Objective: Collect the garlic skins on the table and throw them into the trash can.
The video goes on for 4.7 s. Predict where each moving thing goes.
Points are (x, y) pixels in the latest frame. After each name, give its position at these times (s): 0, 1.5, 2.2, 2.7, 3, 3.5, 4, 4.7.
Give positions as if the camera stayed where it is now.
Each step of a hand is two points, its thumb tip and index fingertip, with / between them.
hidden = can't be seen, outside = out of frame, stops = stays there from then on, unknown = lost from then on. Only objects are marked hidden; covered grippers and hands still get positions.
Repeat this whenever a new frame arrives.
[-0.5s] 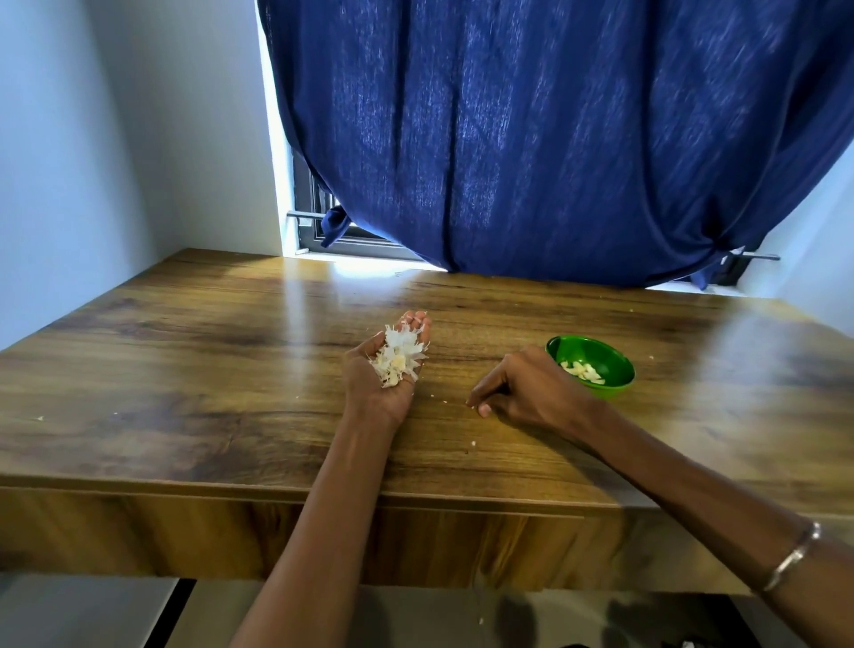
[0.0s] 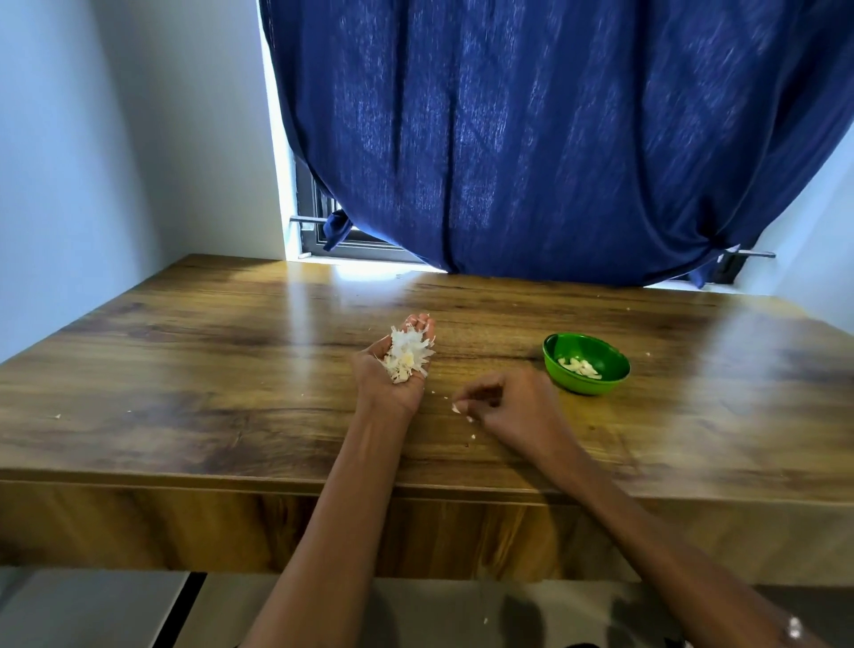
bunch of white garlic skins: (407, 354) (428, 352) (383, 344) (396, 352) (410, 358) (427, 362) (487, 348) outside
left hand: (397, 342)/(418, 325) (418, 341)/(431, 319) (372, 336)/(386, 318) (383, 346)/(399, 326) (397, 352)/(413, 333) (413, 357)/(430, 340) (472, 341)/(493, 323) (761, 178)/(820, 160)
right hand: (459, 403)/(454, 394) (429, 324)/(428, 311) (442, 382)/(422, 376) (485, 436)/(461, 426) (503, 435)/(475, 439) (502, 347)/(499, 332) (526, 312)/(513, 308) outside

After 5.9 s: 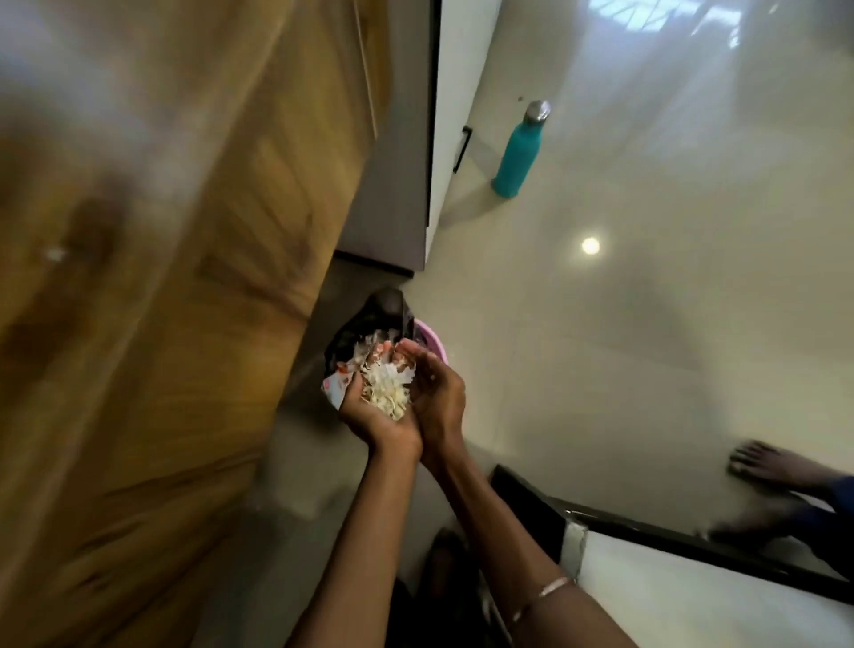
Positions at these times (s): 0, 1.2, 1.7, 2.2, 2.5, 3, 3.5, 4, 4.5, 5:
bunch of white garlic skins: (387, 386) (381, 361) (381, 361) (381, 361) (381, 361) (381, 361) (381, 361) (381, 361) hidden hidden
left hand: (364, 376)/(376, 358) (342, 362)/(369, 360) (361, 355)/(380, 358) (388, 342)/(397, 354) (374, 382)/(372, 365) (407, 400)/(376, 351) unknown
right hand: (417, 359)/(406, 345) (383, 376)/(373, 368) unknown

